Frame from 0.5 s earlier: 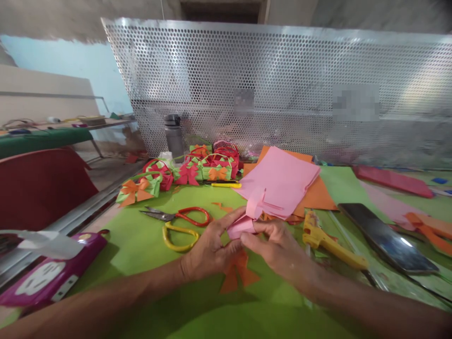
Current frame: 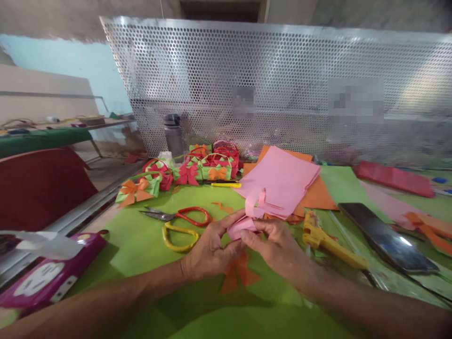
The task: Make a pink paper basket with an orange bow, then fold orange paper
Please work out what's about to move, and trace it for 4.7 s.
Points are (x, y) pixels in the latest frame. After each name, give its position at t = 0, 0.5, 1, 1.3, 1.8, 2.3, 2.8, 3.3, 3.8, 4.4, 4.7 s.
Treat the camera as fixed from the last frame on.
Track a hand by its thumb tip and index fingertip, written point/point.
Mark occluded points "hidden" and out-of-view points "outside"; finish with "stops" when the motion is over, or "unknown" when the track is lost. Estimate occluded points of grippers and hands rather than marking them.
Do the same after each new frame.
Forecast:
left hand: (248, 241)/(250, 212) (242, 226)/(251, 228) (239, 223)/(244, 235) (237, 223)/(241, 233) (240, 224)/(246, 230) (243, 224)/(245, 233) (235, 217)/(239, 227) (241, 221)/(243, 224) (241, 220)/(242, 228) (233, 215)/(235, 223) (240, 222)/(241, 234)
right hand: (241, 233)/(233, 240) (246, 228)/(244, 240) (251, 231)/(248, 239) (250, 231)/(249, 241) (248, 230)/(243, 237) (247, 227)/(242, 236) (246, 225)/(241, 234) (246, 223)/(240, 233) (246, 223)/(241, 230) (254, 218)/(251, 211) (249, 221)/(250, 221)

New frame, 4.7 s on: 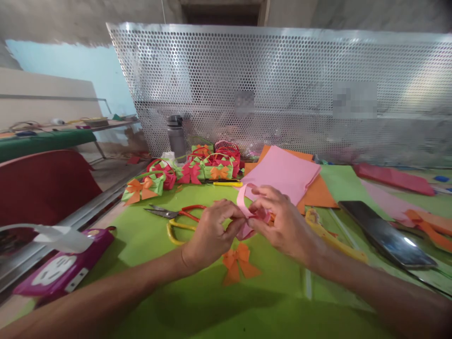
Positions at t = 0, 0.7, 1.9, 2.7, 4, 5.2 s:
left hand: (242, 217)/(243, 229) (245, 225)/(246, 231) (243, 225)/(244, 233) (240, 225)/(244, 231) (241, 229)/(244, 228) (247, 221)/(248, 210)
right hand: (251, 216)/(251, 216) (255, 216)/(262, 227) (258, 212)/(259, 220) (257, 213)/(258, 220) (259, 214)/(259, 221) (258, 199)/(255, 188)

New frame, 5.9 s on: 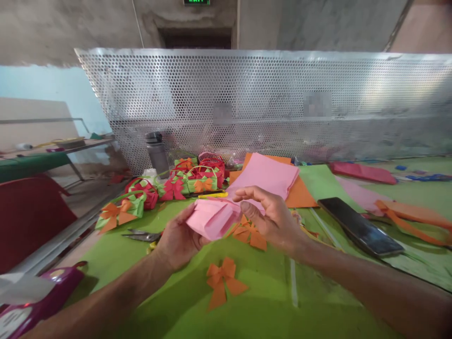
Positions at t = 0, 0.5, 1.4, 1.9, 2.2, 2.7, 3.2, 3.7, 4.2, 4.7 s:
pink paper basket: (214, 218) (218, 221) (215, 205) (219, 204) (221, 202) (220, 204) (225, 213) (226, 217) (227, 221) (226, 224)
left hand: (198, 207)/(210, 203) (207, 213)/(218, 210) (207, 217)/(208, 205) (206, 211)/(205, 203) (208, 212)/(199, 202) (209, 211)/(208, 204) (218, 221)/(216, 214) (220, 222)/(218, 219) (226, 228)/(222, 225) (225, 226)/(221, 226)
right hand: (239, 205)/(234, 199) (229, 221)/(227, 226) (225, 220)/(221, 208) (229, 218)/(226, 208) (229, 218)/(228, 208) (230, 216)/(233, 198) (241, 204)/(237, 199) (239, 208)/(236, 207) (235, 216)/(235, 215) (234, 218)/(233, 217)

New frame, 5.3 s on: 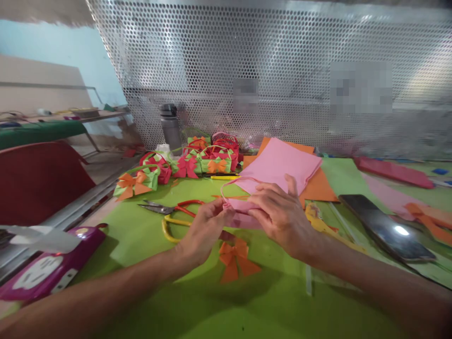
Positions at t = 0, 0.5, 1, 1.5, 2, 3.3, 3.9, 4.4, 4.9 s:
pink paper basket: (242, 212) (243, 214) (242, 212) (237, 210) (239, 195) (241, 192) (239, 192) (240, 194) (235, 196)
left hand: (241, 209)/(243, 208) (239, 212)/(243, 211) (238, 212)/(244, 204) (239, 205)/(243, 206) (222, 193)/(229, 188) (230, 198)/(234, 188) (229, 198)/(235, 190) (230, 201)/(232, 196) (233, 197)/(230, 193)
right hand: (250, 207)/(250, 208) (252, 203)/(253, 210) (258, 211)/(248, 209) (249, 216)/(240, 208) (273, 182)/(274, 163) (253, 200)/(254, 179) (265, 201)/(256, 181) (258, 193)/(255, 182) (255, 196)/(253, 196)

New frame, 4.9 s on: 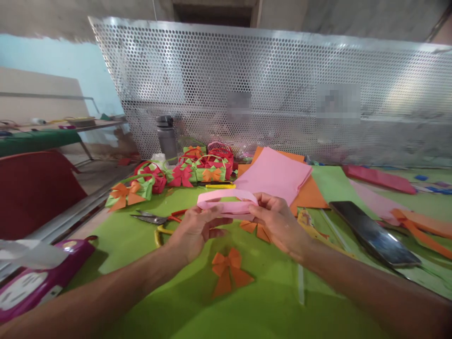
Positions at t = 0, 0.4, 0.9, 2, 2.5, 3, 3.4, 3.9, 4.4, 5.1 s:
pink paper basket: (228, 205) (226, 206) (226, 203) (225, 203) (221, 203) (227, 210) (233, 205) (235, 222) (237, 224) (234, 222)
left hand: (226, 206)/(223, 202) (228, 210)/(225, 205) (226, 201)/(225, 198) (223, 203)/(220, 198) (217, 200)/(217, 198) (227, 207)/(225, 207) (235, 212)/(228, 203) (234, 234)/(235, 203) (241, 231)/(238, 210) (244, 227)/(243, 215)
right hand: (247, 205)/(245, 205) (247, 207)/(243, 203) (245, 205)/(240, 205) (240, 209)/(233, 205) (237, 217)/(241, 194) (237, 219)/(242, 207) (240, 213)/(248, 207) (236, 225)/(235, 224) (243, 209)/(245, 224) (233, 240)/(240, 206)

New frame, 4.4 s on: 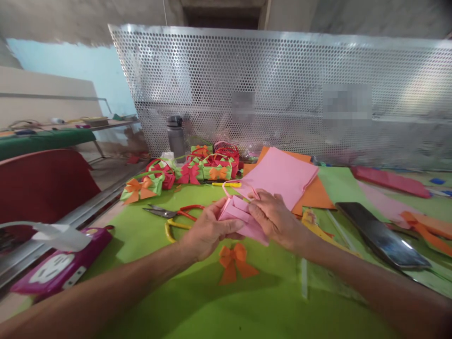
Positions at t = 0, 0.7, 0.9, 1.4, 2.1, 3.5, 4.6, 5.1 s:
pink paper basket: (243, 218) (240, 217) (240, 218) (238, 222) (233, 200) (240, 214) (231, 203) (230, 201)
left hand: (248, 224)/(244, 205) (251, 220)/(249, 210) (250, 218)/(249, 215) (233, 206)/(244, 215) (220, 194)/(231, 195) (233, 210)/(235, 205) (222, 195)/(227, 193) (220, 193)/(227, 193)
right hand: (249, 205)/(250, 220) (239, 234)/(245, 203) (247, 224)/(245, 205) (250, 224)/(240, 200) (266, 184)/(266, 183) (247, 197)/(252, 205) (255, 191)/(258, 197) (253, 202)/(255, 204)

